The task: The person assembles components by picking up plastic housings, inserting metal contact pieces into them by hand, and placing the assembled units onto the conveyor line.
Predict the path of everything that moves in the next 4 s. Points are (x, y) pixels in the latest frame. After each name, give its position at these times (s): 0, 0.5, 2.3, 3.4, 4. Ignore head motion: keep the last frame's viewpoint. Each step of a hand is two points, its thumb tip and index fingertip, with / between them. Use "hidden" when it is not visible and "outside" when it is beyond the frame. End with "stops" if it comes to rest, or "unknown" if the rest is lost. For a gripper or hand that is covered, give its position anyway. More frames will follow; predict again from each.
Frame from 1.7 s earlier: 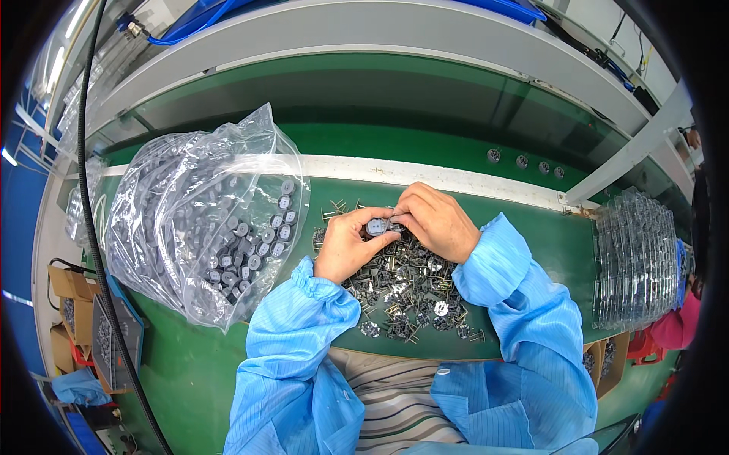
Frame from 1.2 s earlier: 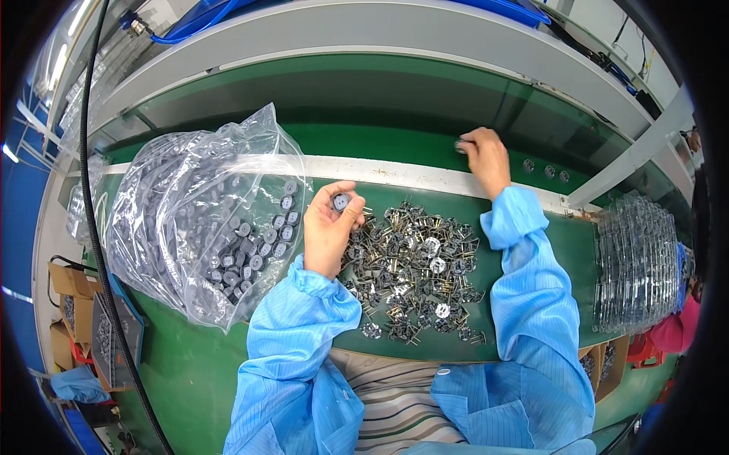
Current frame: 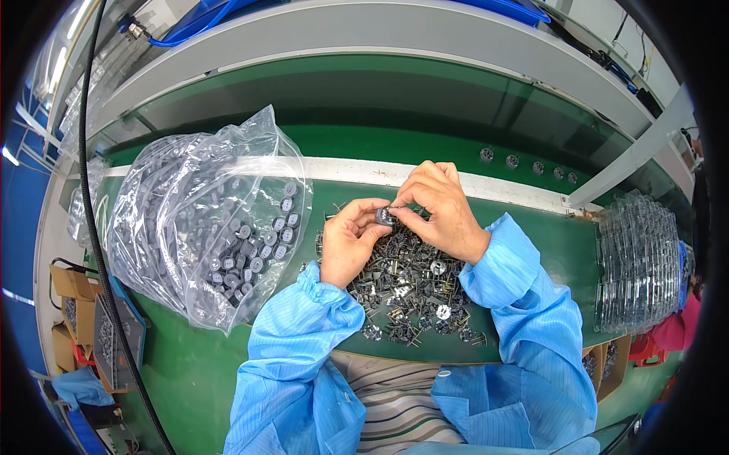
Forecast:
grey round plastic housing: (384, 216) (382, 221) (531, 160) stops
grey round plastic housing: hidden hidden (357, 198) (393, 229) (395, 232)
grey round plastic housing: hidden hidden (340, 214) (373, 232) (374, 234)
pronged metal contact piece: hidden hidden (409, 202) (394, 226) (394, 228)
left hand: (387, 228)/(387, 202) (386, 227)/(386, 208) (358, 203)/(352, 176) (395, 237)/(395, 217) (394, 239)/(394, 221)
right hand: (398, 213)/(405, 208) (393, 217)/(397, 208) (415, 190)/(413, 189) (401, 225)/(403, 216) (402, 226)/(403, 217)

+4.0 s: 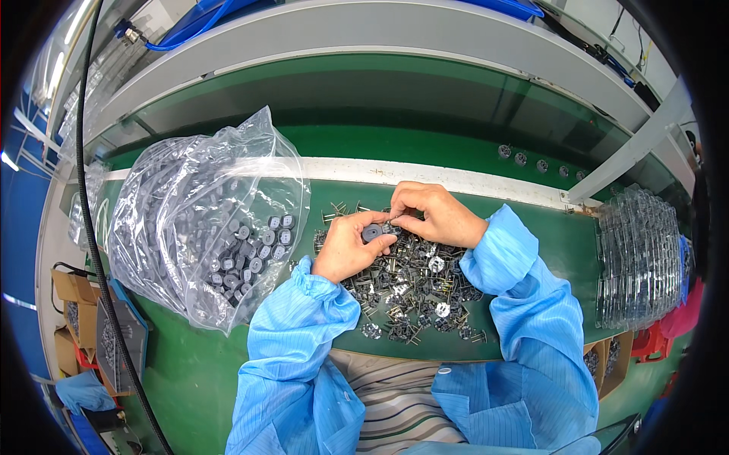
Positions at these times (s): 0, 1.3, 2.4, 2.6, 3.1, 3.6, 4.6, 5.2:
grey round plastic housing: (390, 230) (457, 142) (489, 149) stops
grey round plastic housing: (371, 233) (328, 202) (361, 196) (372, 205) (384, 212) (380, 218) hidden (486, 148)
pronged metal contact piece: hidden hidden (410, 196) (410, 202) (386, 210) (380, 216) hidden hidden
left hand: (392, 238)/(391, 219) (347, 202)/(341, 187) (368, 208)/(360, 182) (378, 217)/(372, 188) (389, 227)/(383, 203) (385, 225)/(379, 206) (298, 226)/(284, 212) (302, 214)/(283, 206)
right hand: (399, 224)/(400, 215) (458, 144)/(459, 136) (420, 199)/(421, 192) (411, 196)/(413, 189) (391, 210)/(398, 204) (391, 214)/(400, 206) (446, 155)/(445, 148) (413, 194)/(410, 193)

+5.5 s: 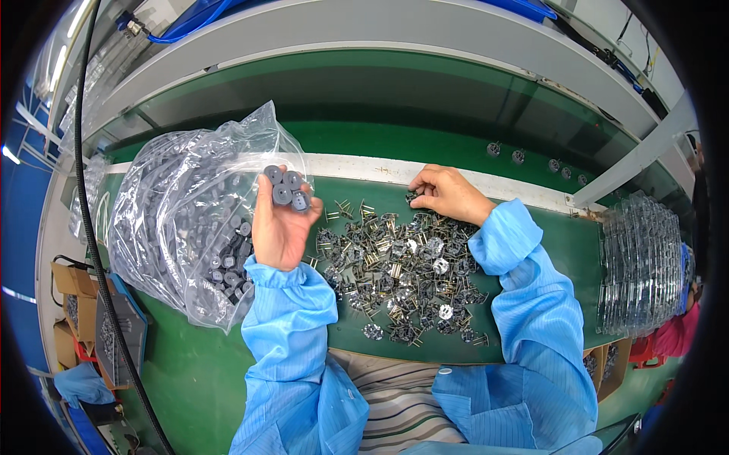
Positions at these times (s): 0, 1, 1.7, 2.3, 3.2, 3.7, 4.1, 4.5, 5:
grey round plastic housing: (292, 180) (378, 217) (383, 227) (385, 228) (489, 157) stops
grey round plastic housing: (273, 175) hidden hidden hidden (341, 199) (356, 201) (360, 201) (362, 208) (369, 209)
grey round plastic housing: (281, 195) (367, 228) (367, 226) (366, 227) (340, 225) (348, 229) (346, 210) stops
pronged metal contact piece: (412, 196) (385, 211) (386, 223) (387, 223) hidden hidden hidden hidden hidden
pronged metal contact piece: hidden hidden hidden hidden hidden hidden (418, 200) (410, 196) (399, 204)
left hand: (266, 178)/(286, 171) (389, 228)/(374, 204) (393, 236)/(379, 215) (394, 234)/(378, 216) (328, 189)/(352, 178) (344, 194)/(361, 180) (355, 205)/(362, 185) (363, 213)/(360, 190) (377, 220)/(370, 192)
right hand: (415, 197)/(414, 192) (394, 214)/(394, 211) (394, 222)/(400, 215) (393, 220)/(394, 209) (416, 198)/(413, 185) (418, 198)/(415, 196) (415, 209)/(428, 198) (412, 191)/(418, 187) (432, 194)/(437, 187)

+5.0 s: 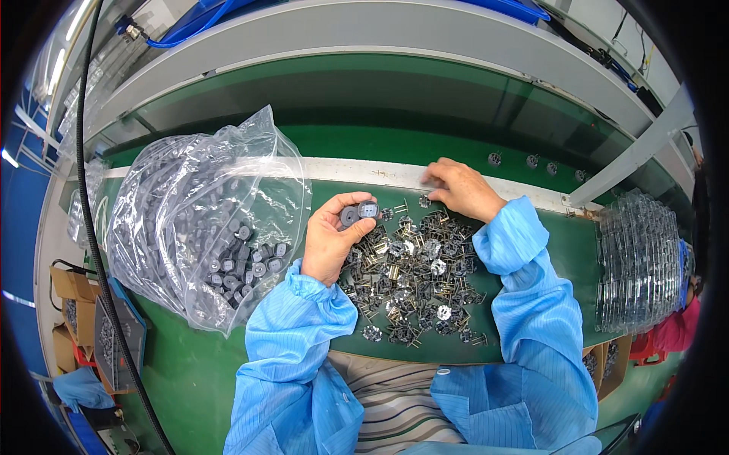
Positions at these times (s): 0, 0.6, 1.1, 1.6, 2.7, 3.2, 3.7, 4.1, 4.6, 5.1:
grey round plastic housing: (368, 210) (379, 220) (388, 223) hidden (516, 168) stops
grey round plastic housing: (350, 215) (360, 225) (364, 230) (349, 210) (382, 221) (384, 226) (391, 217) (432, 193) (484, 162) (484, 162)
grey round plastic housing: hidden hidden hidden hidden (364, 227) (365, 228) (350, 213) (336, 200) (356, 200) (369, 208)
pronged metal contact piece: (397, 206) (383, 218) (388, 221) hidden hidden hidden hidden hidden hidden hidden
left hand: (376, 222)/(368, 194) (386, 230)/(381, 209) (388, 228)/(381, 212) (359, 207)/(352, 194) (388, 230)/(373, 202) (389, 233)/(374, 205) (379, 227)/(375, 207) (337, 196)/(340, 181) (350, 199)/(357, 185) (375, 220)/(366, 191)
right hand: (430, 196)/(434, 189) (394, 217)/(403, 210) (395, 212)/(392, 197) (452, 162)/(450, 150) (391, 217)/(399, 210) (394, 224)/(397, 216) (398, 210)/(392, 204) (456, 153)/(457, 148) (414, 200)/(408, 198) (407, 194)/(412, 192)

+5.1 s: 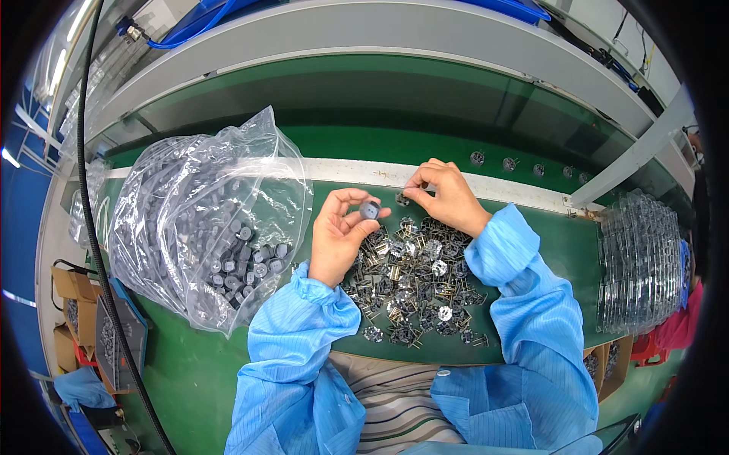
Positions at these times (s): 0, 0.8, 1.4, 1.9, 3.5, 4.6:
grey round plastic housing: (369, 209) (382, 224) (419, 175) hidden (514, 160) (514, 160)
pronged metal contact piece: (402, 199) (383, 221) hidden hidden hidden hidden
left hand: (376, 221)/(366, 192) (385, 231)/(379, 215) (363, 219)/(349, 193) (262, 241)/(225, 219) (373, 223)/(367, 200) (375, 227)/(368, 197)
right hand: (408, 195)/(413, 192) (395, 220)/(403, 216) (428, 171)/(426, 163) (448, 155)/(445, 146) (380, 208)/(384, 199) (376, 209)/(379, 198)

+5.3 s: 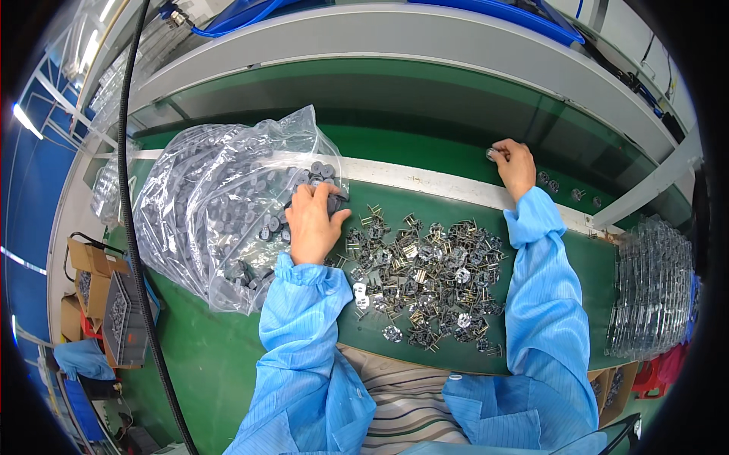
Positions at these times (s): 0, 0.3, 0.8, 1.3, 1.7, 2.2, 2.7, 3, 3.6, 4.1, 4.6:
grey round plastic housing: (493, 154) (500, 156) (520, 164) stops
grey round plastic housing: hidden hidden (333, 185) (351, 190) (368, 198) (376, 204) (384, 207) (384, 214) (398, 224) (400, 225) hidden
grey round plastic housing: hidden hidden hidden (351, 204) (357, 206) (364, 209) (371, 211) (370, 217) (381, 222) (384, 224) (366, 198)
pronged metal contact piece: hidden hidden (415, 212) (425, 212) (422, 211) (418, 216) (416, 201) (412, 207) (401, 221) hidden hidden
left hand: (346, 213)/(337, 191) (342, 210)/(341, 192) (336, 185)/(332, 181) (343, 182)/(348, 180) (378, 208)/(371, 184) (388, 217)/(384, 189) (394, 221)/(390, 193) (398, 226)/(388, 203) (408, 237)/(400, 215) (409, 234)/(400, 214) (361, 190)/(371, 178)
right hand: (493, 154)/(495, 147) (459, 168)/(458, 158) (419, 205)/(419, 201) (435, 210)/(431, 202) (435, 214)/(433, 207) (428, 221)/(424, 211) (428, 203)/(421, 192) (435, 201)/(433, 196) (409, 223)/(413, 215) (404, 223)/(406, 210) (488, 158)/(489, 153)

